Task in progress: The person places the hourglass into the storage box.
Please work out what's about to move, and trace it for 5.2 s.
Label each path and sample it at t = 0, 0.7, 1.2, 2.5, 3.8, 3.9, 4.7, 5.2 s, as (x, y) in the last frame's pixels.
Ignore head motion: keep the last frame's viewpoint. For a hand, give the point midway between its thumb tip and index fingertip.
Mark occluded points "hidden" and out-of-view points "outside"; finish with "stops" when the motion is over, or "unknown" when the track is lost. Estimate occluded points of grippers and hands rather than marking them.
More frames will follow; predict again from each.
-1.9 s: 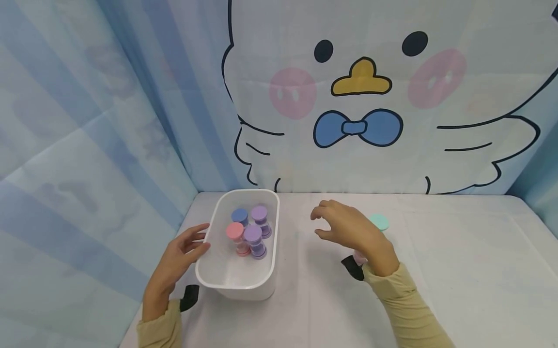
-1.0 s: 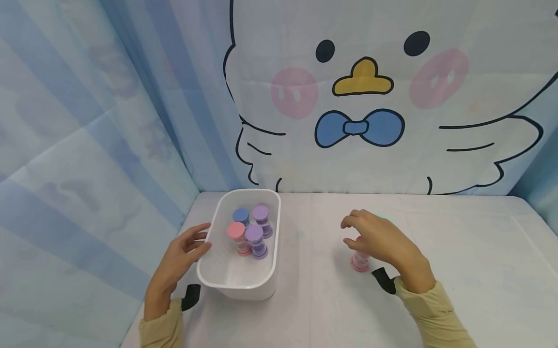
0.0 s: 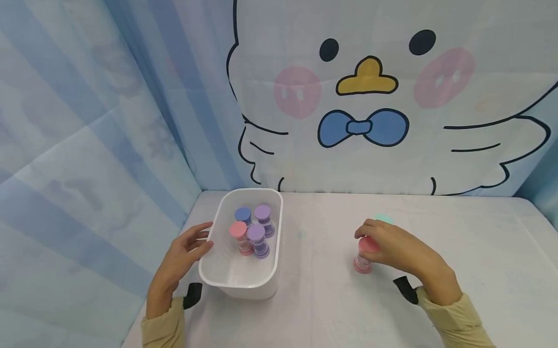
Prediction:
pink hourglass: (365, 255) (364, 254) (356, 246) (317, 227) (284, 219) (279, 221) (258, 233) (249, 244)
right hand: (361, 245) (359, 249) (353, 241) (316, 226) (282, 219) (279, 220) (256, 233) (246, 242)

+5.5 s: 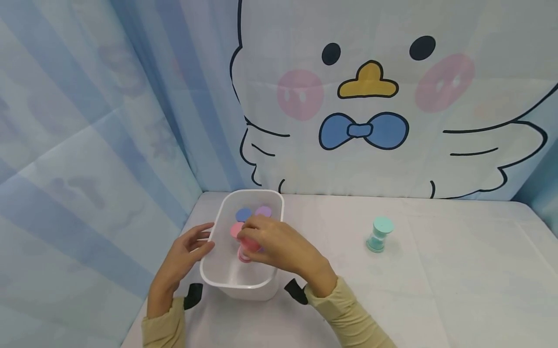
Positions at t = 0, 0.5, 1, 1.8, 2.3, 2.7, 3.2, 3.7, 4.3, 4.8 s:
pink hourglass: (248, 249) (242, 256) (237, 263) (237, 268) (238, 268) stops
right hand: (244, 248) (236, 257) (234, 261) (232, 262) (229, 262) (232, 259) (242, 257) (255, 252) (272, 247) (293, 237)

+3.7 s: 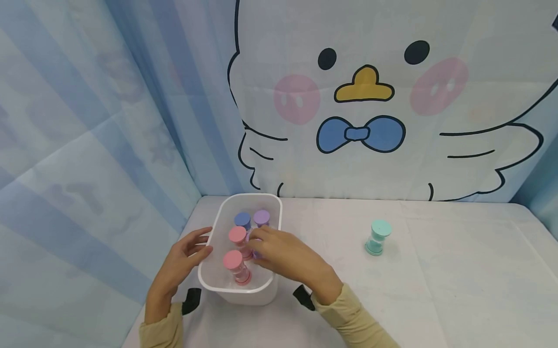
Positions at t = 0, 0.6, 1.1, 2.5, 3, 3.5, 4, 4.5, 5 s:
right hand: (253, 256) (270, 250) (291, 241) (346, 230) (359, 228) (366, 228) (371, 230) (372, 231) (369, 228)

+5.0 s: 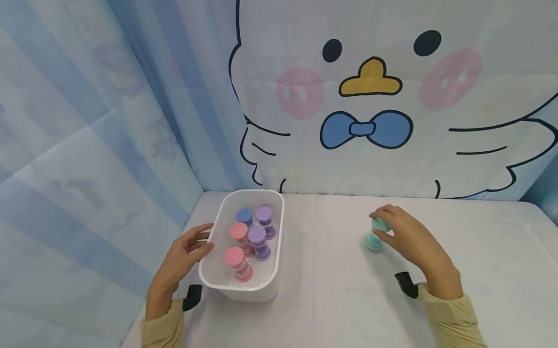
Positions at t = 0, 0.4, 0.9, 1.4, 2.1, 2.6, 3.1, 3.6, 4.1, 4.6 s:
mint green hourglass: (378, 233) (369, 228) (352, 227) (331, 225) (313, 225) (305, 227) (299, 227) (290, 228) (282, 231) (274, 231)
right hand: (373, 226) (366, 222) (350, 221) (327, 220) (310, 220) (302, 221) (296, 221) (287, 222) (278, 224) (270, 225)

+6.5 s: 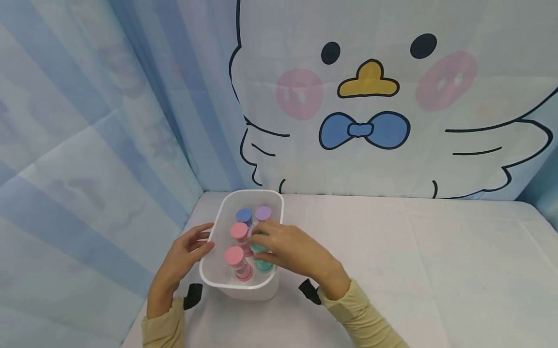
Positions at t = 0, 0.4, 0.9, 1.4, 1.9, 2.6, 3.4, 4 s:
right hand: (254, 252) (251, 257) (251, 261) (250, 263) (250, 263) (251, 261) (254, 253) (272, 240)

